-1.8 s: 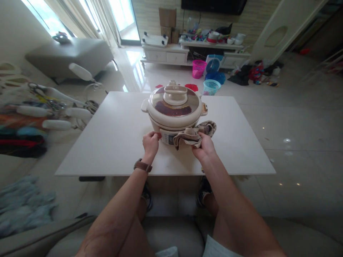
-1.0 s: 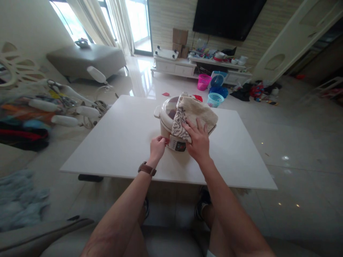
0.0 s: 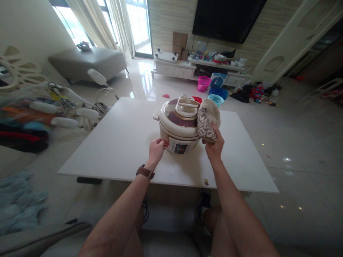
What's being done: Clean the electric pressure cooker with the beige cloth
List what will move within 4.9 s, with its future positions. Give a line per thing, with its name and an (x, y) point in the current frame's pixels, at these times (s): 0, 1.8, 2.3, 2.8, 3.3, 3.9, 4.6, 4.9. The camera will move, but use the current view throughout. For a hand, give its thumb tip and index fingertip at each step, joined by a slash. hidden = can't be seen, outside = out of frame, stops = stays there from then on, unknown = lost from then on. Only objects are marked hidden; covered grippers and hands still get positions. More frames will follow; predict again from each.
beige cloth with brown pattern: (208, 121) (187, 148) (185, 146) (179, 143) (176, 147) (177, 148) (175, 152) (175, 152)
left hand: (164, 143)/(167, 144) (166, 136)/(175, 144) unknown

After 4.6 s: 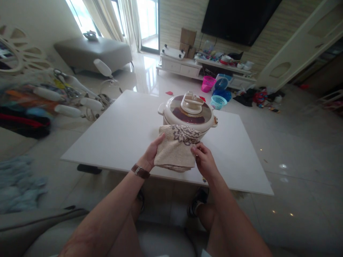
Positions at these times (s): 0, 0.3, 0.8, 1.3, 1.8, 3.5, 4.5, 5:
beige cloth with brown pattern: (177, 147) (178, 147) (173, 153) (176, 131) (178, 110) (160, 134) hidden hidden
right hand: (191, 148)/(195, 152) (194, 153)/(199, 156) (188, 152)/(186, 147) (201, 142)/(200, 143) (209, 143)/(206, 145) (210, 142)/(208, 138) (201, 142)/(203, 135) (201, 142)/(203, 135)

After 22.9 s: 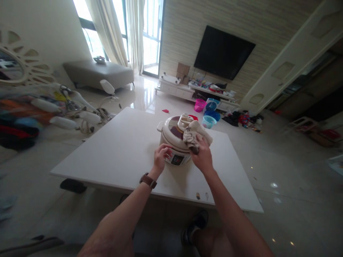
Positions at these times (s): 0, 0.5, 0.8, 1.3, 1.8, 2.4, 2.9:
beige cloth with brown pattern: (196, 136) (201, 135) (202, 141) (205, 150) (196, 160) (194, 163) (195, 163)
left hand: (168, 149)/(171, 149) (162, 148)/(164, 146) (161, 146)/(162, 145) (165, 146)/(165, 140) (165, 144)/(165, 137) stops

